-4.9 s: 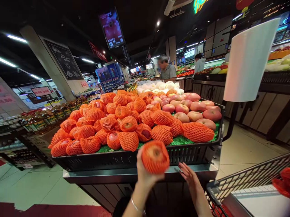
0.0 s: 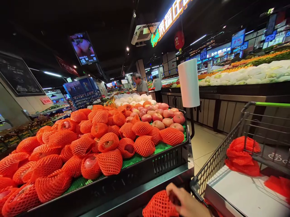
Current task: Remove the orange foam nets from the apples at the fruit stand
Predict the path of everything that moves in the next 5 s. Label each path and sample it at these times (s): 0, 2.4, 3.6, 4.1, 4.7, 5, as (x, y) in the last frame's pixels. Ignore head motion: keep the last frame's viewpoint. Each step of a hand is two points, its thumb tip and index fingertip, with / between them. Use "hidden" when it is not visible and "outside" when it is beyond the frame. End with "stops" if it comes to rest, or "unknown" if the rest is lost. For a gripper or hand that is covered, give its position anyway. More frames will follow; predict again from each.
red apple: (158, 125) (166, 198) (159, 206) (163, 204) (163, 211) (164, 211)
orange foam net: (159, 206) outside (158, 216) (160, 209) (161, 214) (163, 213)
right hand: (169, 200)/(167, 195) (171, 211)/(159, 181) (169, 193)/(171, 201) (164, 198)/(158, 185) outside/(162, 208) outside/(165, 186)

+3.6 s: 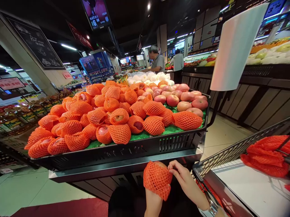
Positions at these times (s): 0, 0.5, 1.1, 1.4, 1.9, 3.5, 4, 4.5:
red apple: (159, 174) (163, 173) (163, 178) (164, 179) (164, 184) stops
orange foam net: (157, 180) (160, 176) (162, 180) (164, 180) (165, 186) (160, 186) (162, 186) (162, 186)
left hand: (167, 179)/(160, 172) (168, 181)/(164, 168) (148, 174)/(160, 167) (145, 175)/(158, 170) (150, 176)/(148, 168) unknown
right hand: (170, 167)/(171, 173) (165, 169)/(161, 159) (166, 197)/(162, 176) (174, 188)/(168, 161) (173, 185)/(164, 175) (164, 192)/(154, 180) (166, 203)/(155, 177) (177, 195)/(159, 172)

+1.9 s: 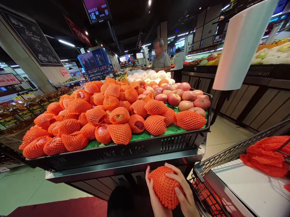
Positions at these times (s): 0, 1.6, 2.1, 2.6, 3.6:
red apple: (165, 186) (162, 186) (164, 187) (164, 186) (158, 180)
orange foam net: (165, 186) (161, 187) (163, 188) (163, 187) (158, 180)
right hand: (175, 188)/(166, 177) (165, 194)/(155, 181) (168, 206)/(156, 179) (180, 199)/(160, 173) (170, 181)/(164, 157)

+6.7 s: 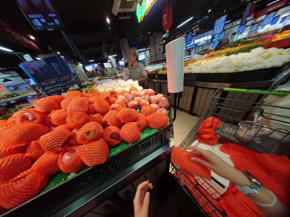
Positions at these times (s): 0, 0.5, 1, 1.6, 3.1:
orange foam net: (189, 163) (158, 187) (148, 178) (151, 179) (159, 190)
left hand: (146, 190)/(145, 182) (149, 185)/(146, 185) (141, 182)/(137, 186) (140, 185)/(141, 184) (159, 193)/(155, 188)
right hand: (186, 158)/(181, 152) (156, 181)/(149, 180) (157, 175)/(156, 175) (164, 173)/(158, 175) (165, 201)/(152, 184)

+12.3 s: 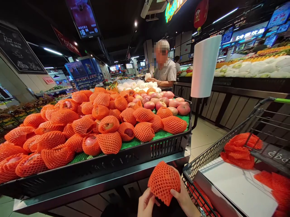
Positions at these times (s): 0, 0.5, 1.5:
orange foam net: (164, 183) (160, 190) (162, 189)
red apple: (166, 181) (161, 190) (163, 189)
left hand: (154, 191)/(157, 185) (154, 186)/(156, 183) (148, 189)/(153, 188)
right hand: (171, 187)/(165, 165) (169, 207)/(160, 173) (168, 173)/(161, 170)

